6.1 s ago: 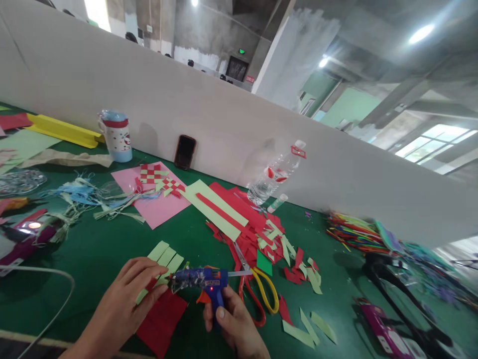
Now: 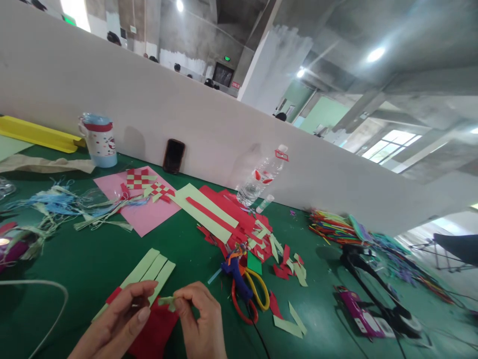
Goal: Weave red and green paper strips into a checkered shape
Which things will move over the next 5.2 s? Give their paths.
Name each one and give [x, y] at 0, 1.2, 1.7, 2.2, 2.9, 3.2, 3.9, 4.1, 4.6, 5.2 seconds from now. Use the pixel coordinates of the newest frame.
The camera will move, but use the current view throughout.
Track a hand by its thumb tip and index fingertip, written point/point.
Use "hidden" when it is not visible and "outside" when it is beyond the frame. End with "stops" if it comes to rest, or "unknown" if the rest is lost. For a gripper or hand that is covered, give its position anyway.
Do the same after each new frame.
red and green paper weaving: hidden [140, 303] [140, 303] [140, 303] [140, 303] [140, 303] [145, 301] [145, 300] [151, 288] [158, 283]
small light green paper scrap: [167, 302] hidden hidden hidden [299, 280] stops
right hand: [179, 294]/[172, 302] [138, 344]/[142, 316] [173, 333]/[166, 318] [312, 284]/[308, 278] [303, 287]/[303, 285] [305, 287]/[307, 279] [144, 350]/[153, 321] [145, 347]/[153, 325] [181, 310]/[172, 295] [170, 321]/[166, 313]

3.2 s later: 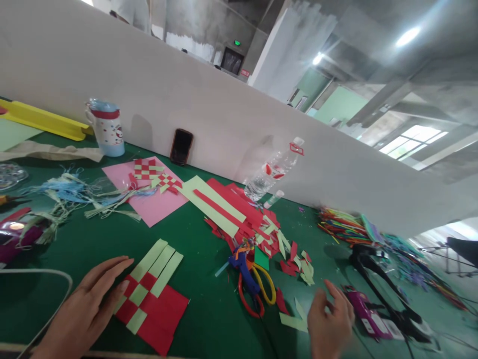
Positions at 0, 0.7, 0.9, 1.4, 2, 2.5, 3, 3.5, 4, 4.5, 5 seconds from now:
red and green paper weaving: [151, 294] [154, 291] [154, 290] [160, 279] [166, 274] [164, 272] [154, 274] [156, 273] [157, 274] [158, 273] [155, 270]
left hand: [124, 282]/[133, 261] [138, 322]/[158, 302] [142, 319]/[159, 304] [153, 302]/[169, 290] [155, 295]/[178, 283] [150, 308]/[165, 292] [154, 341]/[167, 306] [152, 341]/[168, 304] [143, 338]/[160, 311] [146, 337]/[159, 297] [140, 327]/[157, 298]
right hand: [314, 285]/[315, 277] [154, 336]/[162, 310] [154, 333]/[162, 313] [189, 300]/[181, 285] [178, 310]/[174, 302] [178, 310]/[174, 300] [178, 288]/[169, 272] [179, 280]/[174, 271] [164, 302]/[175, 270] [163, 305]/[176, 271] [151, 271]/[154, 260]

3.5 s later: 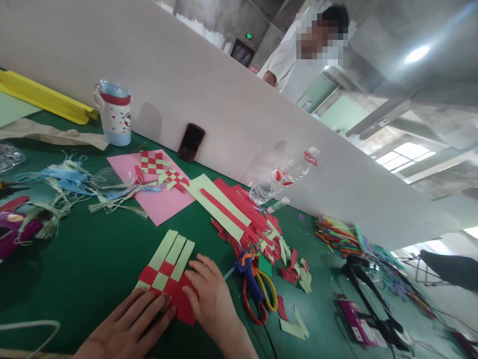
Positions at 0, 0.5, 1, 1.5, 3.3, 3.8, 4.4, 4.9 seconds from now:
blue hot glue gun: [246, 265] [246, 265] [246, 265] [246, 265] [254, 269] [293, 281] [258, 285] [239, 296]
left hand: [158, 347]/[176, 310] [148, 343]/[166, 316] [152, 343]/[167, 303] [145, 333]/[165, 304] unknown
right hand: [186, 285]/[182, 275] [171, 308]/[182, 274] [170, 311]/[182, 274] [159, 274]/[161, 263] [262, 277]/[260, 262] [290, 291]/[283, 303] [262, 295]/[248, 301] [247, 309]/[229, 307]

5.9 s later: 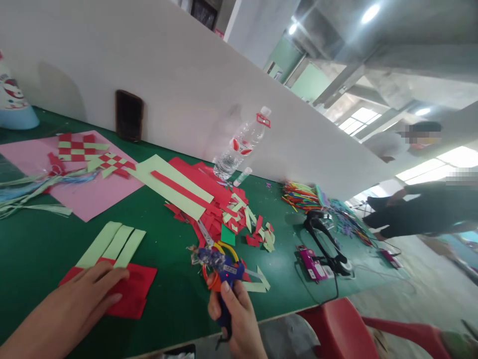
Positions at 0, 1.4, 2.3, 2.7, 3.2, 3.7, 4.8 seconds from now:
blue hot glue gun: [223, 267] [188, 288] [183, 287] [153, 285] [155, 286] [153, 287] [150, 289]
left hand: [120, 292]/[128, 276] [111, 282]/[122, 282] [112, 278]/[107, 292] [108, 276]/[117, 282] [101, 278]/[116, 281] stops
right hand: [222, 279]/[211, 283] [184, 307]/[180, 304] [178, 302]/[174, 302] [141, 304]/[147, 301] [148, 309]/[153, 289] [144, 308]/[150, 291] [144, 312]/[145, 291]

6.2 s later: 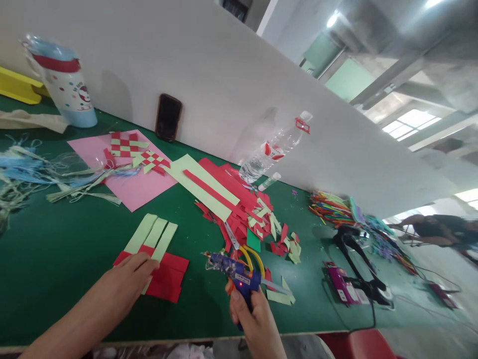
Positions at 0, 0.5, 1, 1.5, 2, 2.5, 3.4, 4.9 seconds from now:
blue hot glue gun: [238, 273] [237, 277] [236, 278] [236, 280] [234, 277] [235, 275] [229, 273] [215, 271]
red and green paper weaving: [151, 260] [149, 261] [152, 259] [150, 258] [152, 259] [133, 278] [131, 282] [134, 280]
left hand: [139, 274]/[158, 271] [148, 321]/[162, 278] [153, 315]/[159, 275] [116, 314]/[136, 293] [148, 303]/[160, 280] [148, 300]/[152, 298] [118, 258]/[129, 241] [135, 243]/[141, 240]
right hand: [234, 285]/[227, 290] [235, 290]/[227, 295] [233, 293]/[225, 296] [232, 294]/[225, 294] [231, 291]/[223, 292] [233, 289]/[225, 290] [226, 286]/[219, 286] [211, 283]/[206, 284]

